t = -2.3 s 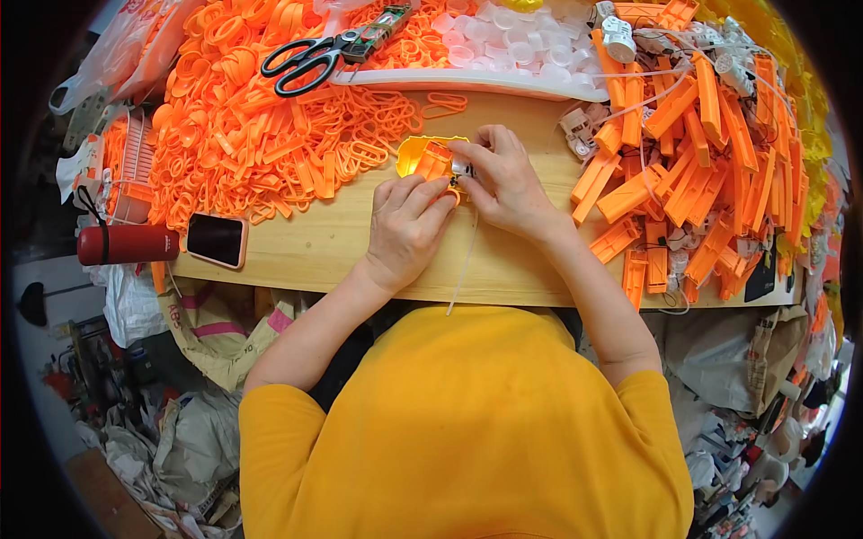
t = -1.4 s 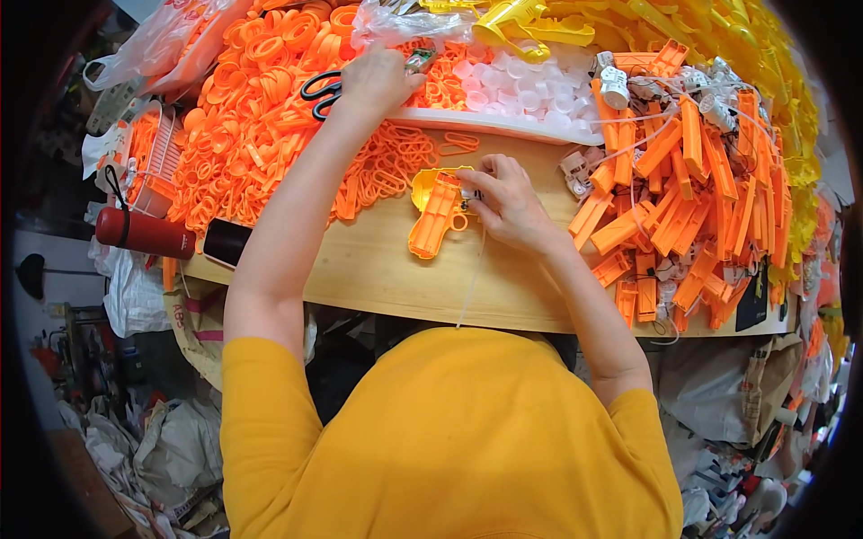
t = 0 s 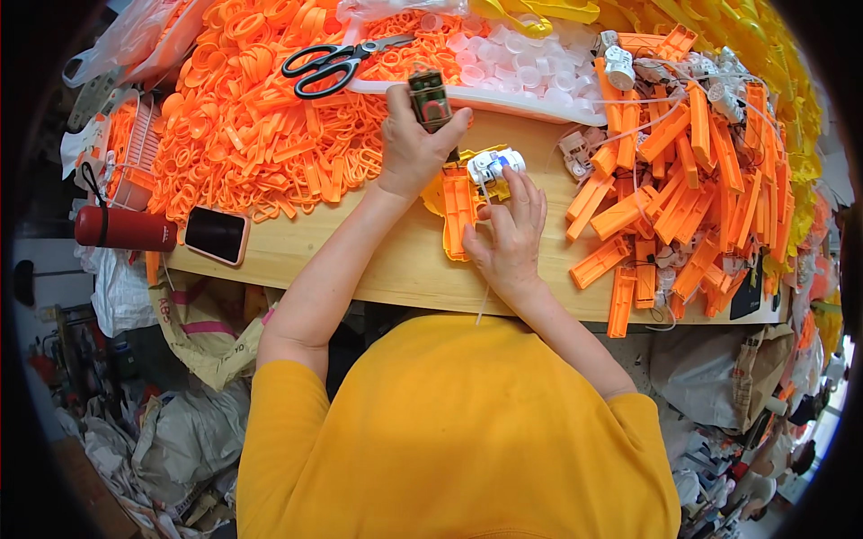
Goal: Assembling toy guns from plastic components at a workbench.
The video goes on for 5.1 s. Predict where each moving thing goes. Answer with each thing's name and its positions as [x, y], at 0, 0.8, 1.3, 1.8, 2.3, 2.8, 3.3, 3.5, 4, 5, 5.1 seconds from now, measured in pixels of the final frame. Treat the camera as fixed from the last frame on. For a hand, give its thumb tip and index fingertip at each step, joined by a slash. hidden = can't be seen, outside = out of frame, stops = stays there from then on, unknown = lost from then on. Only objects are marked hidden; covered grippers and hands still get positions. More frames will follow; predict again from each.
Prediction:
yellow toy gun body with orange and white mechanism: [461, 195] [441, 162] [437, 155] [437, 155] [437, 155] [437, 155] [437, 155] [436, 151] [439, 157] stops
dark green battery holder: [430, 102] [419, 51] stops
black-handled scissors: [340, 62] [354, 57] [329, 156] [421, 295] [398, 283] [355, 58] [351, 66] stops
small translucent white cap: hidden hidden hidden hidden hidden hidden [545, 71] [516, 137] [502, 196] stops
thin clear tube piece: [483, 307] [485, 287] hidden hidden hidden [510, 288] stops
left hand: [470, 111]/[423, 97] [330, 66]/[323, 53] [329, 205]/[317, 159] [413, 336]/[418, 291] [380, 320]/[395, 279] [353, 68]/[346, 54] [463, 227]/[457, 221] [470, 228]/[471, 220] [480, 205]/[475, 199] [483, 201]/[482, 192] [483, 201]/[483, 193]
right hand: [476, 226]/[488, 220] [446, 181]/[468, 183] [478, 233]/[488, 231] [480, 247]/[487, 250] [490, 267]/[498, 265] [506, 53]/[519, 51] [528, 52]/[532, 49] [526, 141]/[528, 131] [522, 199]/[515, 194] [510, 201]/[505, 194] [511, 201]/[505, 195]

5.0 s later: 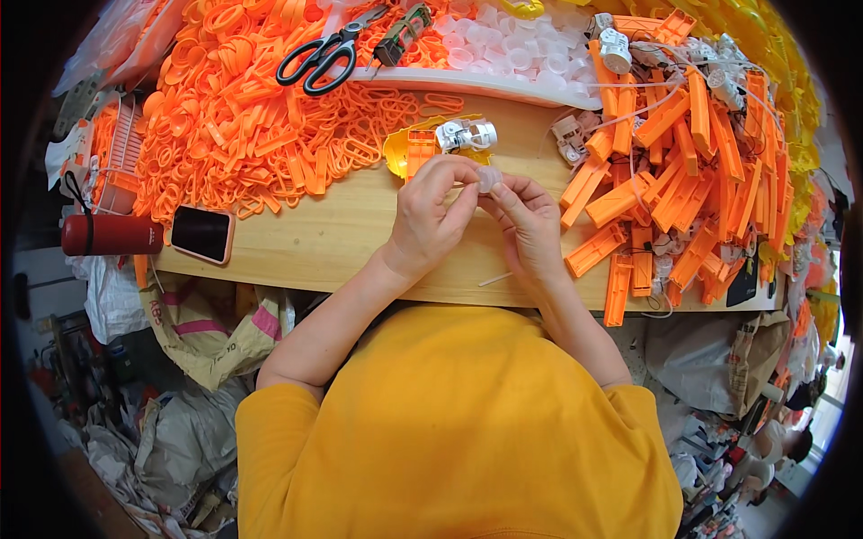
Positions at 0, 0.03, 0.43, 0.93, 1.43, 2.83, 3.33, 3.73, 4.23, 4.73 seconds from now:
yellow toy gun body with orange and white mechanism: [426, 147] [426, 146] [427, 146] [432, 141] [432, 141] [430, 184] [440, 157] [443, 157] [423, 169] [421, 161]
small translucent white cap: [488, 179] [488, 179] [491, 177] [469, 202] [469, 200] [452, 172] [461, 176] [464, 173] hidden hidden
yellow toy gun half shell: [519, 7] [519, 7] [519, 7] [519, 7] [519, 7] [519, 7] [519, 7] [519, 7] [519, 7] outside
left hand: [473, 188]/[472, 179] [473, 188]/[473, 180] [486, 198]/[488, 165] [470, 218]/[474, 186] [468, 218]/[474, 186] [440, 182]/[454, 156] [451, 185]/[464, 174] [452, 186]/[460, 177] [455, 213]/[461, 203] [461, 203]/[467, 194]
right hand: [502, 187]/[496, 180] [503, 188]/[496, 181] [498, 181]/[501, 177] [476, 201]/[472, 197] [474, 200]/[471, 200] [483, 185]/[456, 147] [477, 184]/[452, 145] [474, 181]/[449, 147] [481, 196]/[453, 164] outside/[529, 18]

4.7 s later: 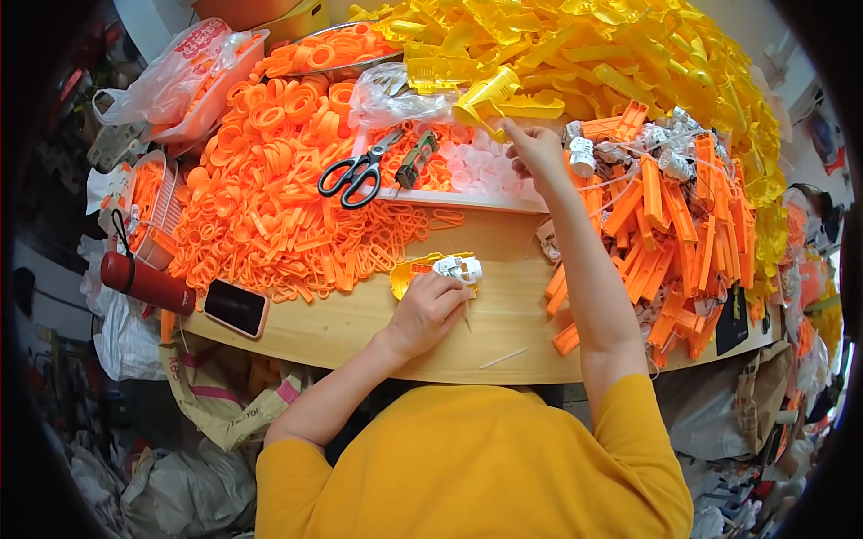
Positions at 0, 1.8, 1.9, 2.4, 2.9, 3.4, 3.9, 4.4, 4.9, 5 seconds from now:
yellow toy gun body with orange and white mechanism: [431, 271] [432, 295] [432, 295] [432, 296] [431, 294] [459, 299] [461, 308] [457, 298] [481, 302] [486, 300]
yellow toy gun half shell: [485, 101] [450, 277] [450, 277] [451, 278] [450, 275] [465, 308] [464, 319] [470, 298] [491, 309] [494, 307]
left hand: [463, 304]/[468, 297] [438, 303]/[431, 259] [437, 303]/[431, 259] [437, 303]/[431, 261] [438, 300]/[431, 257] [450, 301]/[439, 269] [410, 263]/[434, 282] [417, 298]/[427, 293] [430, 281]/[424, 256] [428, 277]/[424, 251]
right hand: [506, 122]/[514, 138] [490, 284]/[489, 279] [490, 284]/[489, 279] [488, 284]/[488, 280] [483, 279]/[485, 274] [472, 310]/[488, 275] [468, 330]/[493, 288] [502, 282]/[471, 289] [469, 331]/[478, 287] [471, 329]/[483, 284]

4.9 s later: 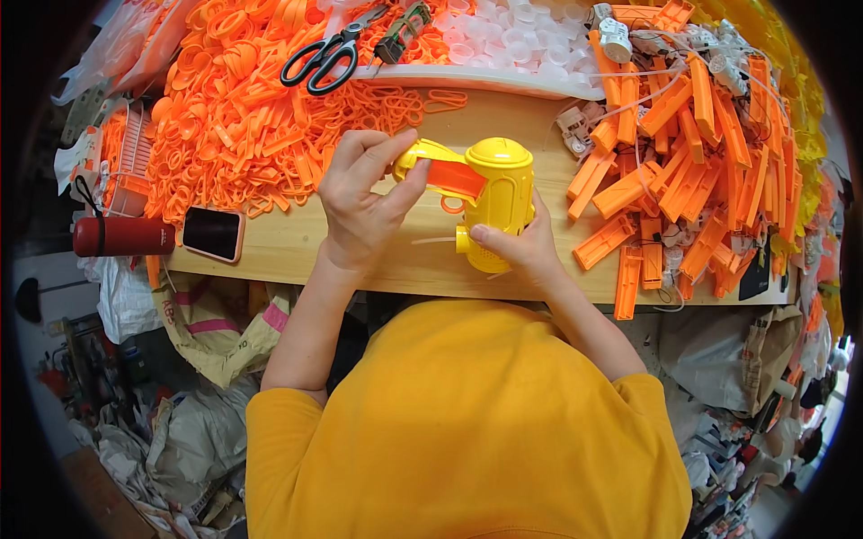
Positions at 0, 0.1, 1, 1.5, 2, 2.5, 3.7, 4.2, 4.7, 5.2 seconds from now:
yellow toy gun body with orange and white mechanism: [488, 194] [495, 192] [502, 187] [466, 224] [448, 223] [474, 210] [600, 185] [565, 179] [527, 177] [492, 212]
small translucent white cap: hidden hidden hidden [481, 269] [461, 246] [480, 199] [626, 162] hidden hidden hidden
yellow toy gun half shell: [500, 202] [504, 200] [515, 200] [480, 224] [461, 219] [489, 198] [608, 176] [575, 167] [537, 160] [495, 191]
left hand: [422, 167]/[412, 136] [419, 163]/[410, 130] [473, 189]/[473, 190] [380, 131]/[420, 146] [333, 114]/[381, 151] [334, 125]/[382, 158] [495, 235]/[484, 227] [503, 263]/[500, 257] [289, 255]/[288, 251] [299, 10]/[287, 12]
right hand: [473, 231]/[485, 176] [476, 228]/[490, 173] [512, 197]/[488, 183] [509, 196]/[445, 230] [479, 194]/[426, 245] [449, 237]/[487, 172] [573, 203]/[593, 160] [558, 189]/[580, 155] [525, 184]/[541, 140] [477, 225]/[495, 167]

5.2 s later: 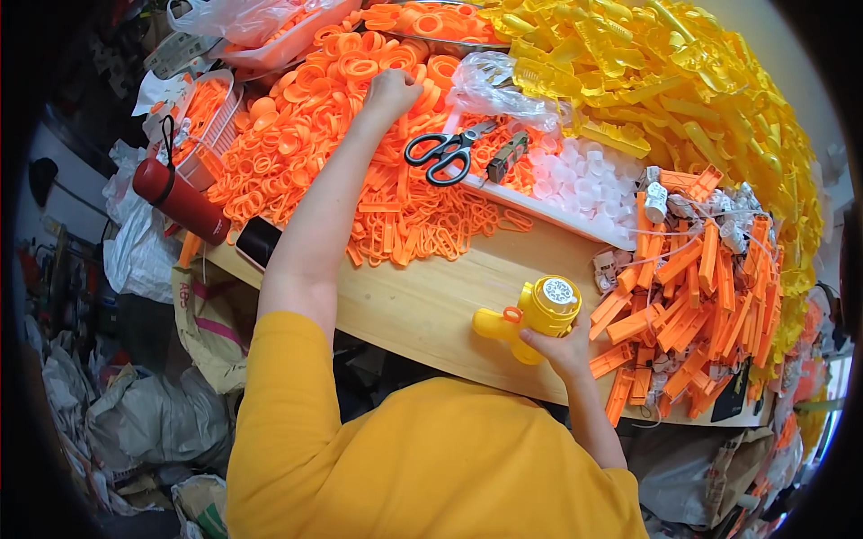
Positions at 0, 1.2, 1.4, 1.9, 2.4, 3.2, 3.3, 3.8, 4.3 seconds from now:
yellow toy gun body with orange and white mechanism: [534, 323] [550, 332] [535, 332] [506, 346] [509, 355] [505, 368] [503, 372] [507, 379] [511, 315]
yellow toy gun half shell: [541, 309] [555, 319] [538, 319] [510, 333] [511, 345] hidden hidden hidden [522, 308]
orange nozzle ring: hidden [471, 293] [509, 276] [491, 312] [489, 340] hidden hidden hidden [524, 254]
left hand: [423, 89]/[411, 84] [464, 312]/[493, 280] [508, 299]/[521, 258] [515, 296]/[513, 289] [512, 319]/[537, 313] [499, 357]/[532, 330] [498, 364]/[531, 336] [509, 364]/[543, 339] [462, 232]/[492, 233]
right hand: [521, 331]/[545, 289] [540, 330]/[550, 294] [518, 338]/[528, 297] [490, 351]/[496, 314] [493, 366]/[491, 321] [482, 382]/[487, 348] [479, 385]/[484, 352] [483, 385]/[487, 350] [513, 284]/[508, 265]

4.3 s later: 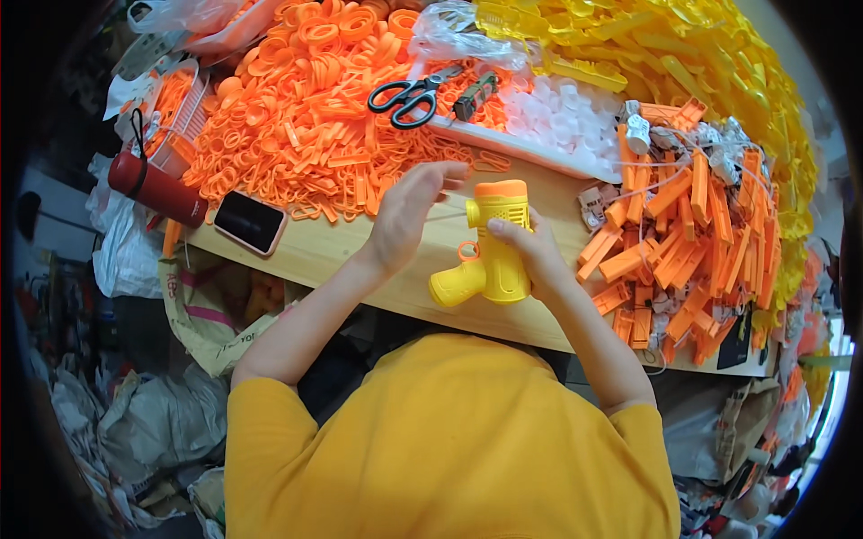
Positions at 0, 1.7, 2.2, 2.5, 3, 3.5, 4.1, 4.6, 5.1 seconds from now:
yellow toy gun body with orange and white mechanism: [494, 256] [471, 250] [468, 237] [489, 257] [449, 287] [455, 284] [448, 248] [462, 238] [485, 256]
yellow toy gun half shell: [504, 247] [481, 262] [474, 252] [488, 264] hidden hidden [467, 277] [479, 263] [490, 274]
orange nozzle ring: [500, 190] hidden hidden hidden hidden hidden hidden hidden [481, 315]
orange dome cap: hidden hidden [432, 139] [476, 231] hidden hidden [462, 251] [477, 237] [506, 216]
left hand: [428, 169]/[462, 171] [344, 71]/[332, 58] [429, 156]/[423, 120] [471, 253]/[479, 223] [493, 245]/[483, 244] [491, 245]/[481, 244] [255, 116]/[242, 124] [245, 110]/[242, 102] [425, 193]/[431, 187]
right hand: [491, 221]/[485, 204] [460, 284]/[483, 231] [448, 261]/[478, 214] [449, 259]/[474, 215] [429, 296]/[448, 257] [432, 284]/[450, 253] [441, 273]/[466, 228] [449, 262]/[478, 218] [492, 230]/[482, 222]

